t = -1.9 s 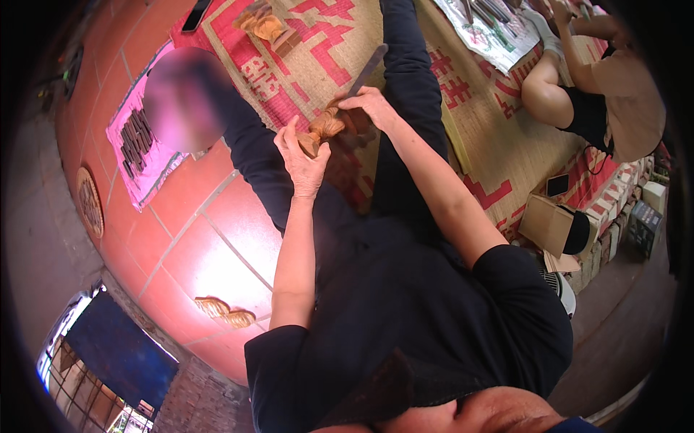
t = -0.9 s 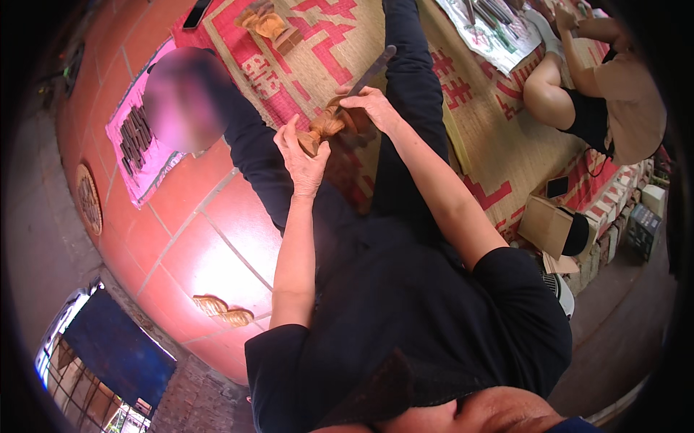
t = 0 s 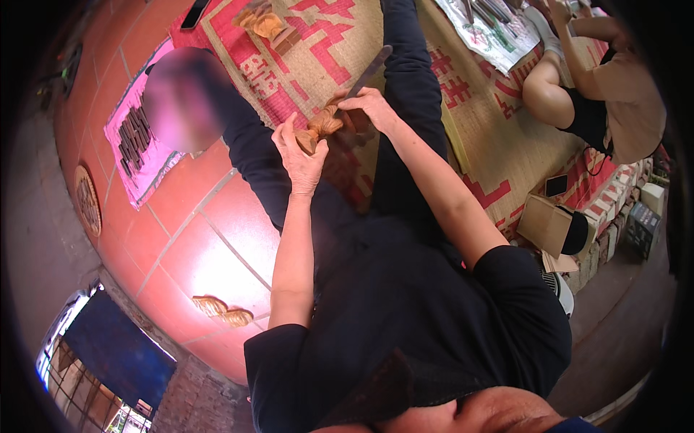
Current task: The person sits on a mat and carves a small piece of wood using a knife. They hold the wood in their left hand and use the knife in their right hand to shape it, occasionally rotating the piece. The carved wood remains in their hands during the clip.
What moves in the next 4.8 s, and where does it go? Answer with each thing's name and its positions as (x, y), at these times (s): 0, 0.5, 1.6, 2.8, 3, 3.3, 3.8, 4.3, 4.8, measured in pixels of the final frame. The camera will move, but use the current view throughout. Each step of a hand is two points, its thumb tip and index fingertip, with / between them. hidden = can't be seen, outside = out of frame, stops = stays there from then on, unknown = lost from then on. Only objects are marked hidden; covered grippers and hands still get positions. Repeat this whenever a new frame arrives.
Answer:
long flat metal carving knife: (363, 78) (373, 74) (372, 75) (366, 86) (377, 80) (366, 88) (365, 86) (376, 79) (367, 84)

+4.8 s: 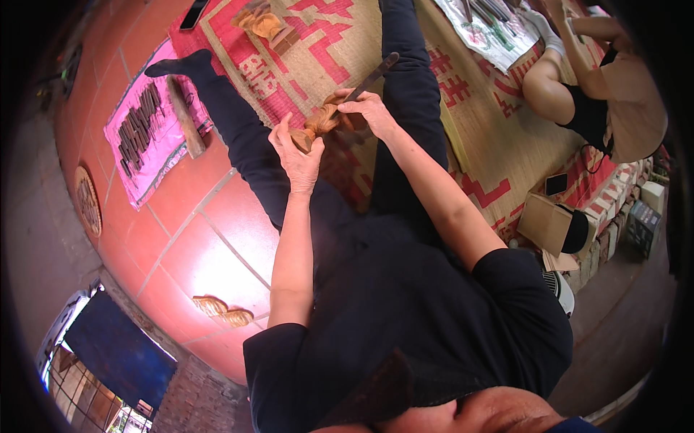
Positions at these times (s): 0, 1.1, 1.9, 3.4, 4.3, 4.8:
left hand: (319, 140)/(290, 115) (319, 143)/(290, 118) (320, 142)/(292, 117) (325, 148)/(300, 120) (325, 149)/(299, 121) (327, 151)/(306, 120)

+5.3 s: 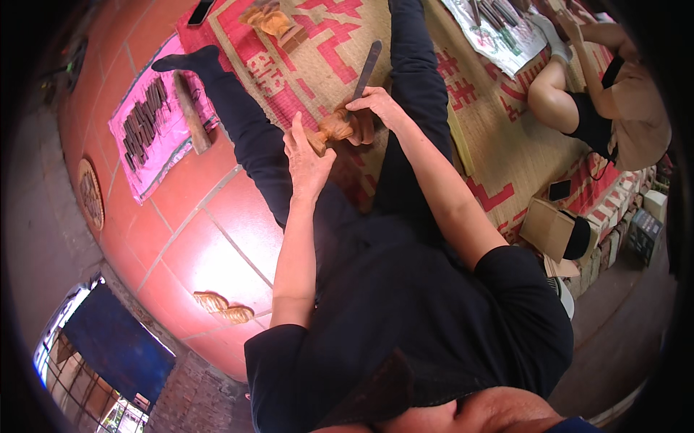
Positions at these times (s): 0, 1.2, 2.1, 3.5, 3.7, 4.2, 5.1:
left hand: (330, 151)/(298, 113) (314, 142)/(293, 106) (311, 144)/(291, 109) (313, 146)/(296, 110) (314, 145)/(298, 109) stops

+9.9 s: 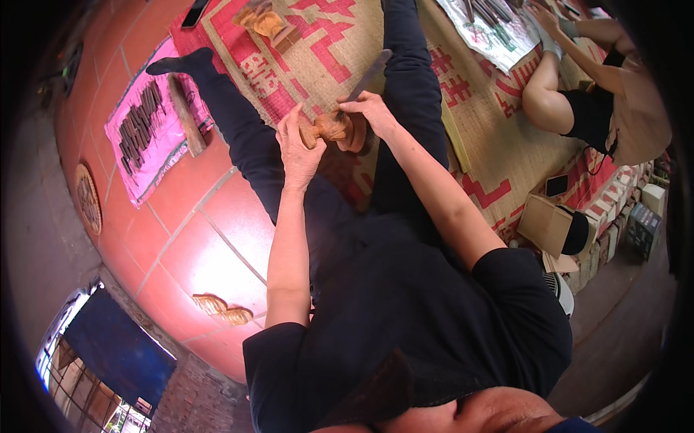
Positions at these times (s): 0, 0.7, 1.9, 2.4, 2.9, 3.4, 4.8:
long flat metal carving knife: (364, 82) (370, 80) (360, 85) (367, 79) (355, 83) (370, 75) (349, 81)

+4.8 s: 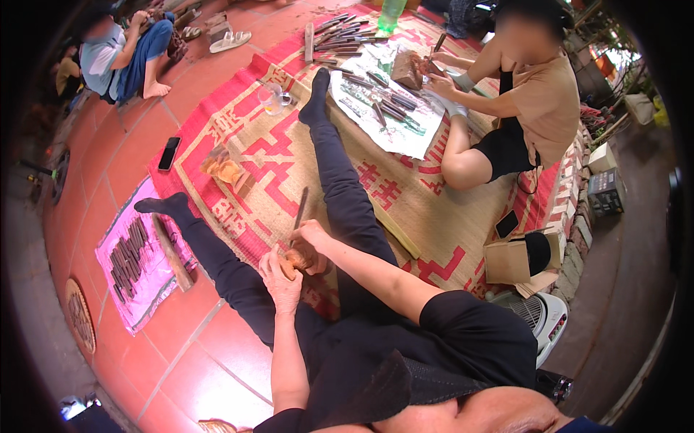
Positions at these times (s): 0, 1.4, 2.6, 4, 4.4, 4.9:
long flat metal carving knife: (299, 214) (298, 212) (309, 219) (314, 214) (316, 212) (312, 219)
left hand: (295, 272)/(277, 247) (288, 271)/(265, 249) stops

